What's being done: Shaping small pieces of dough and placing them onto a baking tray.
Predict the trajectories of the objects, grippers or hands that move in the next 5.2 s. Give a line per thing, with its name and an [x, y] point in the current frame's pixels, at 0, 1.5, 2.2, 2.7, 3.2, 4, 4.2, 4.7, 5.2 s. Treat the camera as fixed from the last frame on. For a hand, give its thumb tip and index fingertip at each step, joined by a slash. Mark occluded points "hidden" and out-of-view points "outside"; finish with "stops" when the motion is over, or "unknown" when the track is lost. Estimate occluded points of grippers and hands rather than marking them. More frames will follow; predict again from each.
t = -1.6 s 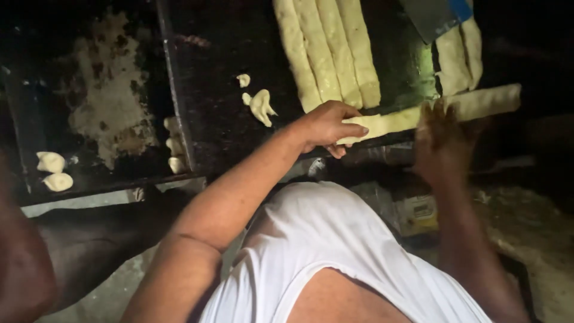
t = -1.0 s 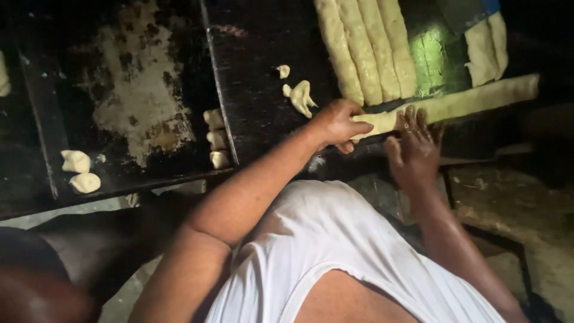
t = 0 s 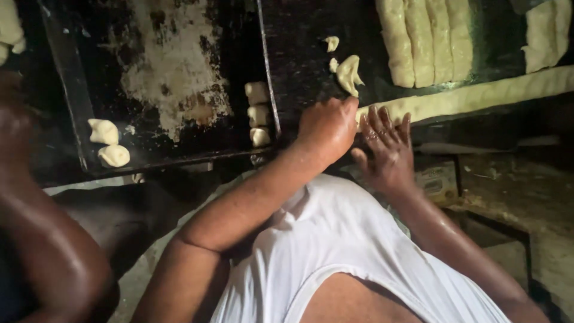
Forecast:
long dough strip: [466, 99] [445, 89] [379, 107] [400, 109] [377, 115] hidden hidden hidden hidden
blue-handled dough scraper: [531, 4] hidden [445, 77] [323, 133] [420, 121] [558, 89] outside outside outside
small dough piece: hidden hidden hidden hidden [279, 130] [300, 118] [306, 120] [298, 123] [316, 115]
left hand: [352, 118]/[350, 110] [310, 115]/[309, 99] [280, 132]/[267, 109] [274, 145]/[274, 113] [271, 139]/[266, 114] [285, 123]/[285, 101] [290, 123]/[289, 102] [287, 125]/[281, 104] [309, 122]/[310, 100]
right hand: [360, 146]/[370, 113] [471, 17]/[462, 12] [423, 85]/[429, 61] [346, 128]/[352, 113] [434, 104]/[443, 91] [544, 90]/[568, 84] [562, 103]/outside outside [409, 66]/[416, 31]

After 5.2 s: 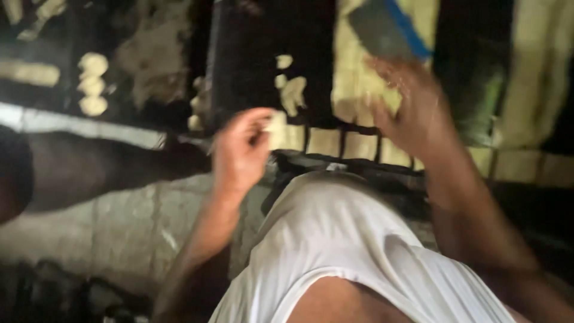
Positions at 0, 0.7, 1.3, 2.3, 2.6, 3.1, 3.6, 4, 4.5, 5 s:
small dough piece: [276, 128] [263, 109] [267, 104] [288, 111] [291, 118] [258, 122] [270, 123] [239, 113] [237, 80] [241, 70]
left hand: [268, 133]/[271, 113] [261, 108]/[271, 106] [280, 113]/[276, 108] [298, 124]/[289, 124] [296, 132]/[301, 124] [277, 123]/[279, 118] [207, 110]/[196, 82] [199, 102]/[191, 81] [252, 71]/[252, 57] [251, 64]/[250, 50]
right hand: [363, 100]/[373, 70] [293, 89]/[294, 70] [280, 99]/[292, 96] [315, 112]/[309, 100] [320, 107]/[323, 100] [276, 119]/[269, 113] [298, 114]/[300, 100] [266, 113]/[266, 88] [310, 93]/[311, 75] [357, 108]/[355, 104]

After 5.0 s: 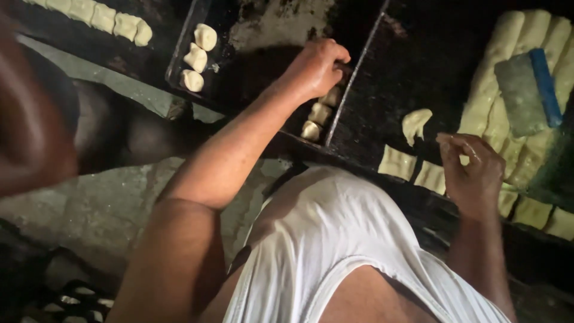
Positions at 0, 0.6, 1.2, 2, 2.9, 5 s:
small dough piece: [342, 74] [318, 72] stops
small dough piece: [396, 162] [368, 144] [385, 90] [395, 122] [373, 132] [338, 52]
small dough piece: [431, 178] [431, 178] [371, 168] [401, 179] stops
left hand: [341, 70]/[345, 58] [365, 144]/[365, 142] [382, 96]/[383, 84] [398, 123]/[403, 115] [364, 135]/[355, 128] [336, 64]/[337, 52]
right hand: [447, 143]/[445, 139] [383, 147]/[390, 133] [379, 164]/[380, 153] [397, 144]/[405, 135] [390, 138]/[395, 117] [403, 80]/[407, 60]

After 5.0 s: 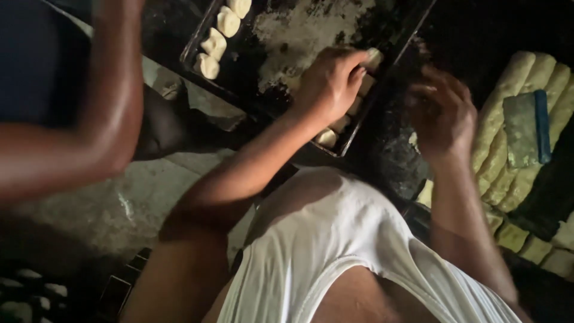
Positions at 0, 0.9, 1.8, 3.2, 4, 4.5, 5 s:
small dough piece: [426, 194] [420, 181] [384, 114] [422, 151] [402, 146] [386, 146] [383, 35]
curled dough scrap: [414, 141] [414, 141] [407, 128] hidden hidden hidden hidden
left hand: [361, 71]/[363, 59] [376, 61]/[379, 42] [371, 116]/[376, 106] [411, 156]/[400, 144] [391, 148]/[387, 139] [343, 105]/[350, 80] [339, 64]/[340, 46]
right hand: [428, 95]/[432, 76] [432, 180]/[436, 172] [399, 139]/[409, 128] [423, 148]/[419, 143] [410, 143]/[413, 131] [398, 143]/[399, 134] [394, 46]/[398, 37]

